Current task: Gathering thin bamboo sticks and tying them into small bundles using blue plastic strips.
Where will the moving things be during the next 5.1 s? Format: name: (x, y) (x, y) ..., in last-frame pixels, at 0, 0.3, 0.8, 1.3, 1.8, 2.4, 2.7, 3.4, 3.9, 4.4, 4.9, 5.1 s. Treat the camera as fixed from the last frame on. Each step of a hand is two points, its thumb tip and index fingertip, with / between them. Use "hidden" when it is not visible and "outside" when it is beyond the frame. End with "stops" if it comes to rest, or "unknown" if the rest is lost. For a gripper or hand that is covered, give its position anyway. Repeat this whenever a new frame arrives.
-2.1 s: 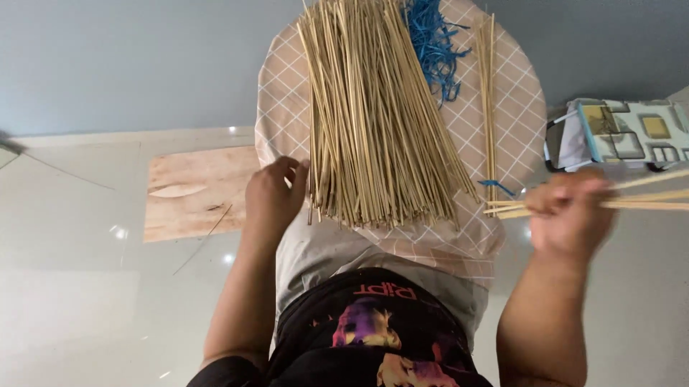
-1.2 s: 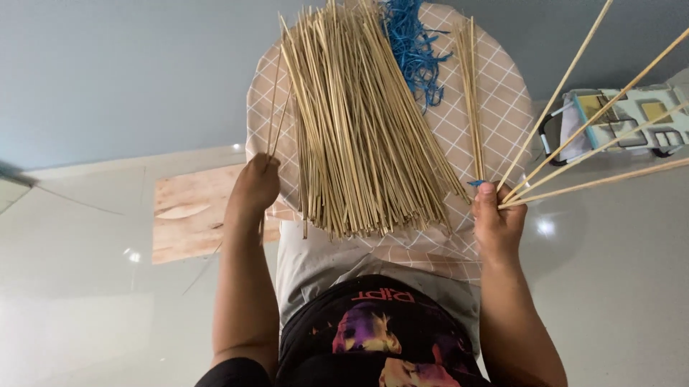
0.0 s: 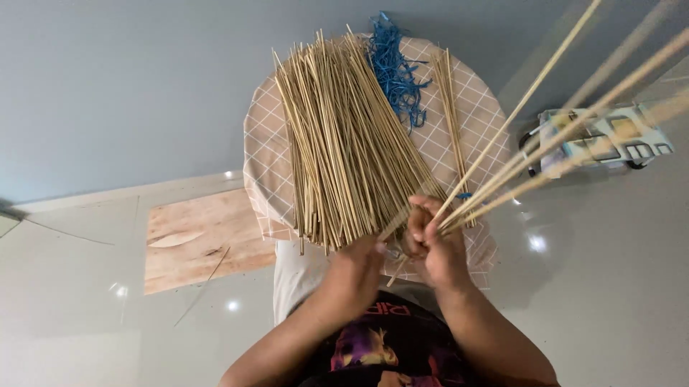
bunch of thin bamboo sticks: (538, 151) (570, 198) (550, 177) (552, 163) (541, 183) (564, 203) (574, 203) (551, 136) (547, 149) (549, 149) (555, 148) (554, 138)
thin bamboo stick: hidden hidden hidden (261, 162) (402, 233) (413, 130) (493, 141) hidden hidden hidden hidden hidden
thin bamboo stick: hidden hidden hidden (286, 160) (286, 160) (286, 160) (286, 160) (286, 160) (286, 160) (272, 177) (258, 147) (290, 126)
left hand: (380, 248)/(385, 258) (344, 234)/(342, 219) (304, 237)/(306, 255) (263, 236)/(261, 251) (376, 256)/(374, 258) (390, 245)/(395, 254) (403, 268)/(400, 263) (284, 225)/(267, 229) (260, 207)/(264, 218) (281, 230)/(275, 224) (254, 222)/(255, 221) (268, 226)/(273, 220)
right hand: (430, 229)/(414, 198) (535, 195)/(509, 199) (466, 200)/(456, 215) (470, 197)/(457, 213) (420, 236)/(423, 234) (462, 217)/(444, 213) (438, 220)/(427, 237) (466, 187)/(457, 217) (474, 192)/(467, 219) (475, 194)/(469, 218) (475, 195)/(469, 219) (471, 195)/(458, 213)

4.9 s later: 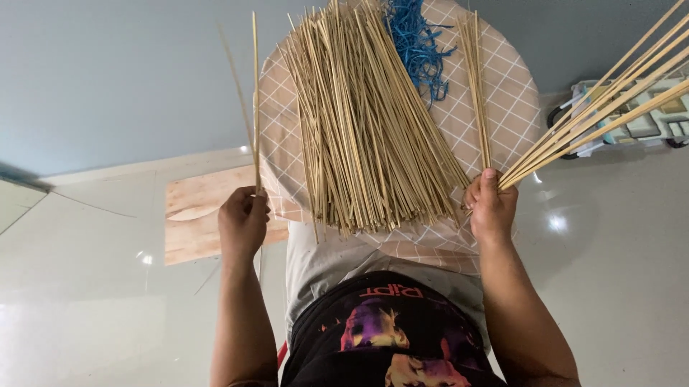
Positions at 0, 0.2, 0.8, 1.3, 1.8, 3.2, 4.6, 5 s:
bunch of thin bamboo sticks: (587, 116) (587, 104) (609, 110) (681, 160) (562, 87) (468, 61) (550, 79) (678, 174)
thin bamboo stick: (256, 113) (284, 87) (575, 115) hidden hidden hidden hidden hidden
left hand: (261, 195)/(263, 194) (274, 199)/(279, 193) (402, 239)/(408, 226) (294, 207)/(283, 234) (291, 216)/(294, 228) (309, 190)/(306, 191) (397, 223)/(400, 230) (403, 224)/(396, 210)
right hand: (492, 168)/(484, 194) (488, 169)/(473, 188) (431, 203)/(417, 209) (561, 163)/(539, 180) (471, 174)/(459, 199) (444, 176)/(437, 189) (412, 212)/(409, 220) (511, 176)/(502, 181)

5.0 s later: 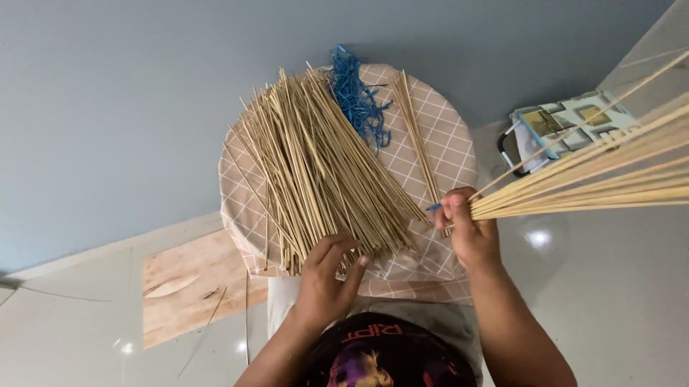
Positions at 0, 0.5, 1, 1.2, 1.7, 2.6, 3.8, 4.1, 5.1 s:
bunch of thin bamboo sticks: (581, 177) (437, 122) (285, 117) (249, 130) (198, 157) (180, 180) (184, 162) (170, 166) (164, 198)
left hand: (367, 259)/(359, 246) (374, 249)/(369, 233) (382, 229)/(391, 242) (369, 226)/(379, 247) (312, 215)/(331, 242) (305, 222)/(320, 249) (332, 234)/(336, 234) (315, 229)/(323, 251) (300, 232)/(322, 251)
right hand: (455, 200)/(449, 205) (406, 220)/(404, 232) (378, 268)/(362, 251) (373, 269)/(358, 264) (359, 272)/(358, 276) (355, 261)/(343, 245) (362, 256)/(359, 273) (351, 272)/(366, 295) (348, 277)/(350, 271)

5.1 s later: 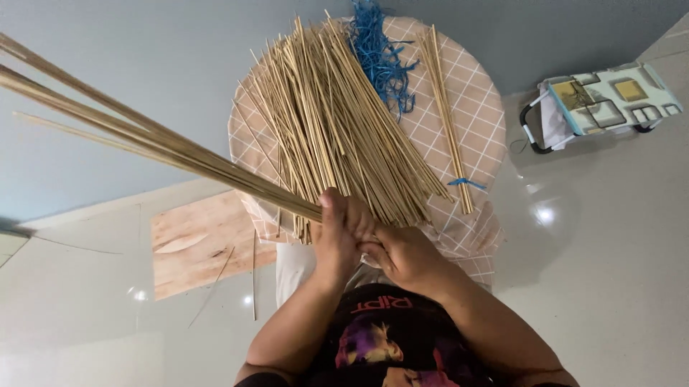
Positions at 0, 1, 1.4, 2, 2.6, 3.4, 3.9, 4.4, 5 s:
bunch of thin bamboo sticks: (178, 153) (192, 119) (132, 133) (165, 176) (189, 129) (234, 178) (224, 183) (222, 172) (250, 179)
blue plastic strip: hidden hidden hidden hidden hidden hidden hidden (371, 30) (429, 84)
left hand: (319, 197)/(339, 218) (334, 208)/(344, 239) (252, 150)/(271, 187) (252, 172)/(265, 210) (340, 184)/(349, 219) (371, 187)/(366, 187) (334, 140)/(320, 146) (318, 127)/(306, 139) (365, 135)/(354, 150)
right hand: (364, 246)/(366, 240) (380, 252)/(381, 275) (434, 211)/(412, 175) (400, 216)/(390, 192) (353, 241)/(354, 235) (396, 191)/(398, 187) (392, 25)/(386, 24) (370, 28)/(372, 26) (406, 33)/(408, 23)

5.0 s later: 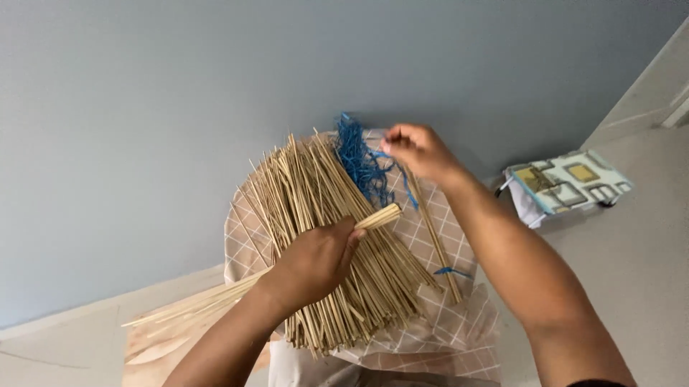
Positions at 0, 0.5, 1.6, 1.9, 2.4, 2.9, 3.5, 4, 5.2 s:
bunch of thin bamboo sticks: (258, 279) (287, 297) (289, 291) (293, 294) (258, 295) (234, 297) (249, 303) (252, 302) (341, 218)
blue plastic strip: (407, 185) (409, 203) (415, 302) (412, 295) (385, 271) (376, 277) (384, 282) (417, 319) (441, 318)
left hand: (360, 234)/(351, 246) (403, 265)/(398, 279) (381, 293)/(386, 290) (408, 293)/(398, 300) (392, 280)/(373, 278) (393, 302)/(384, 305) (379, 285)/(364, 282) (404, 319)/(397, 317) (426, 325)/(413, 313)
right hand: (384, 148)/(385, 141) (391, 201)/(387, 200) (413, 272)/(408, 282) (419, 272)/(412, 283) (399, 296)/(387, 294) (431, 293)/(422, 296) (414, 319)/(398, 317) (422, 314)/(425, 317) (443, 333)/(435, 301)

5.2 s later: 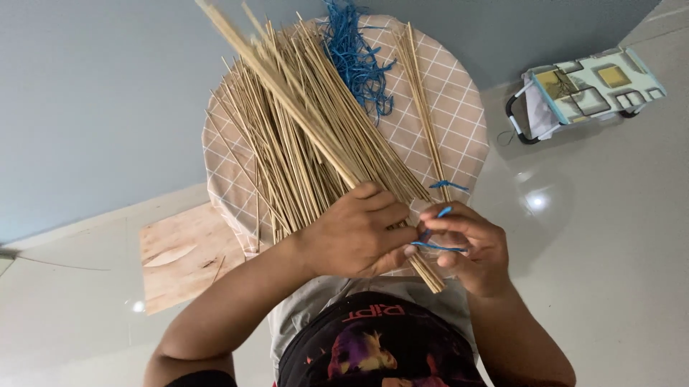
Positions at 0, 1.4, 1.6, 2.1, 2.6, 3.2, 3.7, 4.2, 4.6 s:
bunch of thin bamboo sticks: (318, 134) (312, 165) (313, 165) (316, 169) (318, 166) (312, 167) (316, 167) (402, 111) (458, 121)
blue plastic strip: (431, 243) (377, 222) (376, 222) (375, 240) (372, 236) (369, 230) (378, 231) (469, 211) (465, 192)
left hand: (411, 253)/(400, 238) (365, 225)/(367, 220) (369, 224)/(369, 221) (365, 244)/(351, 226) (364, 241)/(367, 229) (342, 234)/(348, 236) (369, 252)/(369, 246) (264, 212)/(266, 207) (277, 183)/(262, 191)
right hand: (433, 258)/(428, 225) (375, 233)/(377, 219) (376, 235)/(378, 219) (374, 242)/(371, 243) (380, 230)/(371, 230) (393, 231)/(392, 232) (382, 251)/(378, 218) (493, 226)/(488, 193) (471, 206)/(478, 188)

